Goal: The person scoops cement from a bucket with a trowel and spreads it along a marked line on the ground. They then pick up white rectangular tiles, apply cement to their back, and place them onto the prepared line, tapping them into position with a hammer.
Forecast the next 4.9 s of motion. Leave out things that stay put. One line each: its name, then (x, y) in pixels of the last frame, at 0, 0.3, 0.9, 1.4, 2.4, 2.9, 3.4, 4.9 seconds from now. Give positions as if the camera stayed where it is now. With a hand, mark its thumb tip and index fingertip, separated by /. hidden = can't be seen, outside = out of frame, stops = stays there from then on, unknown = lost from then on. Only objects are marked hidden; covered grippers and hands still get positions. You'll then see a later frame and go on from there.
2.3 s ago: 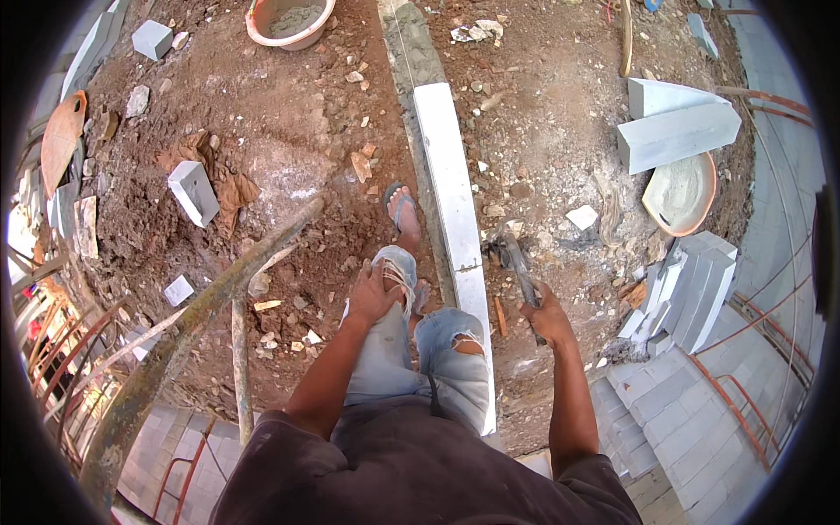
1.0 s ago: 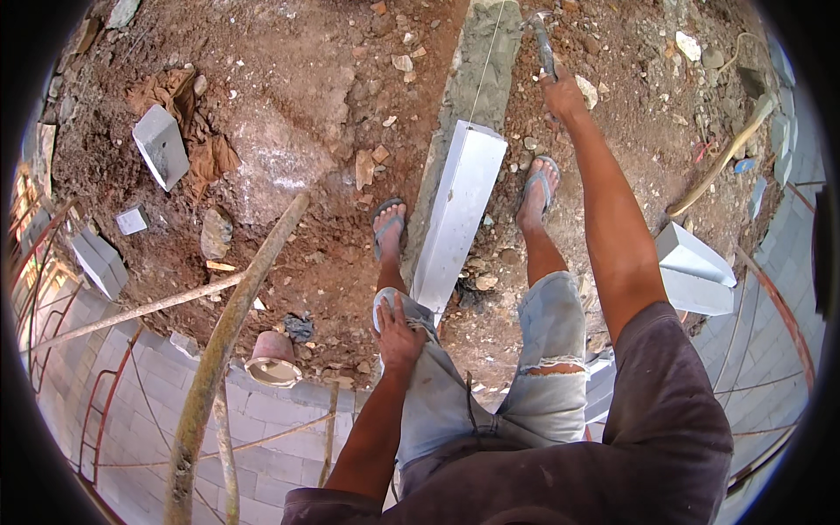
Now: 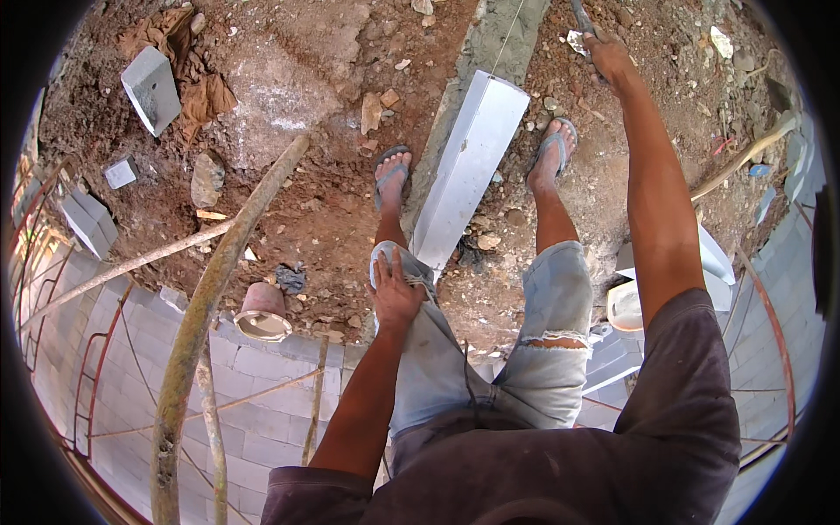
metal claw hammer: (583, 20) (552, 77) (563, 66) (562, 81) (501, 160) (527, 156) (630, 180) (630, 180)
right hand: (580, 45)/(581, 48) (556, 84)/(558, 80) (573, 70)/(574, 77) (569, 109)/(570, 106) (518, 185)/(524, 186) (539, 183)/(546, 187) (609, 234)/(635, 227) (755, 220)/(746, 202)

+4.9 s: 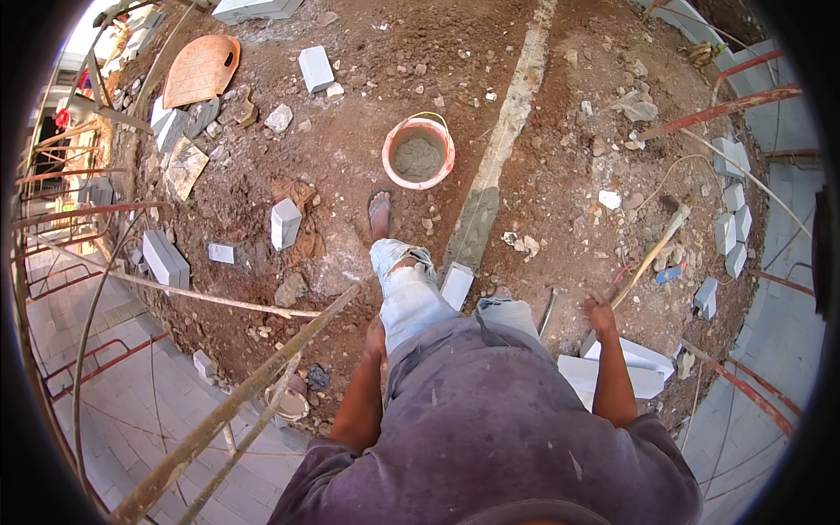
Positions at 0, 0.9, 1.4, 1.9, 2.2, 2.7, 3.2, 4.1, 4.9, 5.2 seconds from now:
left hand: (379, 315)/(390, 310) (311, 159)/(318, 156) (452, 124)/(457, 121) (517, 186)/(514, 186) (662, 207)/(659, 203) (575, 324)/(582, 329) (506, 282)/(509, 278) (455, 389)/(456, 387) (466, 406)/(472, 395) (462, 414)/(467, 403)
right hand: (586, 301)/(584, 295) (454, 265)/(469, 262) (441, 370)/(443, 372) (435, 324)/(437, 328) (455, 311)/(452, 312) (404, 310)/(410, 303) (349, 347)/(349, 343) (295, 355)/(296, 357) (298, 381)/(294, 373) (294, 399)/(292, 392)

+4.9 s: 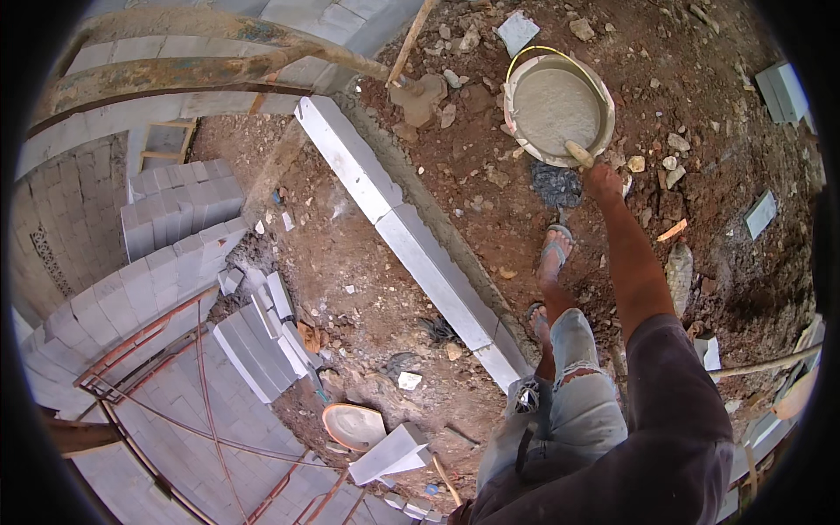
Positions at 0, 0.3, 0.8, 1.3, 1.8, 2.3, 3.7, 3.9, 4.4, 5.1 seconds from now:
trowel with wooden handle: (572, 148) (557, 144) (558, 133) (594, 133) (593, 129) (596, 134) (493, 218) (407, 224) (371, 301) (416, 409)
left hand: (469, 493)/(471, 487) (460, 486)/(464, 479) (453, 476)/(454, 469) (456, 473)/(456, 467) (457, 473)/(457, 468) (464, 467)/(464, 460) (509, 442)/(508, 434) (511, 437)/(511, 429) (568, 420)/(570, 411) (600, 425)/(600, 418)
right hand: (580, 170)/(593, 169) (567, 158)/(577, 157) (592, 186)/(600, 175) (622, 192)/(627, 182) (617, 188)/(621, 177) (624, 199)/(629, 190) (552, 257)/(554, 238) (461, 248)/(466, 241) (404, 298)/(399, 280) (424, 401)/(419, 394)

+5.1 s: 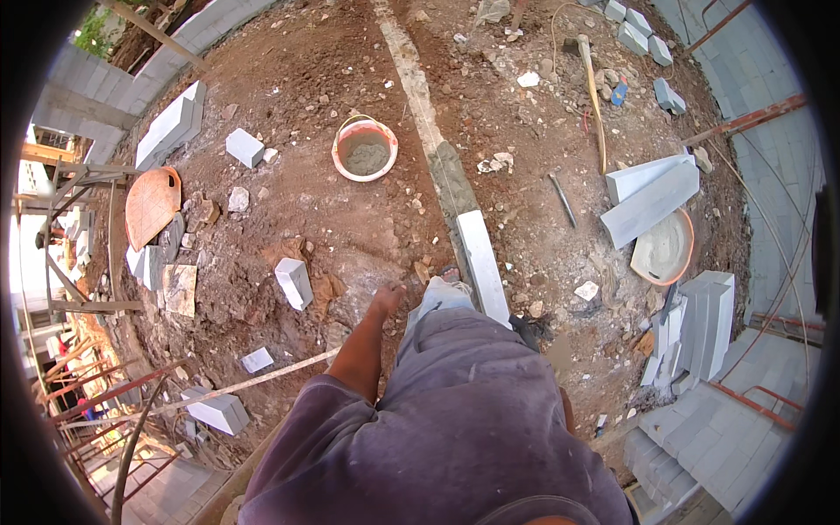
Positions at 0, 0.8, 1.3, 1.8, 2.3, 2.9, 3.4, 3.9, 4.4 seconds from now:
trowel with wooden handle: (559, 361) (517, 230) (457, 143) (416, 145) (417, 134) (433, 115) (402, 123) (380, 122) (373, 145)
orange cement bucket with yellow handle: (365, 151) (365, 151) (365, 151) (365, 151) (365, 151) (369, 152) (367, 120) stops
left hand: (402, 287)/(402, 283) (375, 275)/(378, 283) (333, 214)/(328, 228) (296, 186)/(290, 195) (300, 142)/(302, 145) (346, 146)/(343, 149) (353, 118)/(353, 116) (354, 120)/(352, 120) (352, 126)/(351, 124)
right hand: (541, 385)/(544, 384) (519, 257)/(528, 258) (462, 178)/(467, 179) (422, 181)/(421, 180) (400, 165)/(408, 167) (414, 133)/(418, 134) (402, 146)/(411, 145) (387, 138)/(388, 138) (387, 154)/(389, 154)

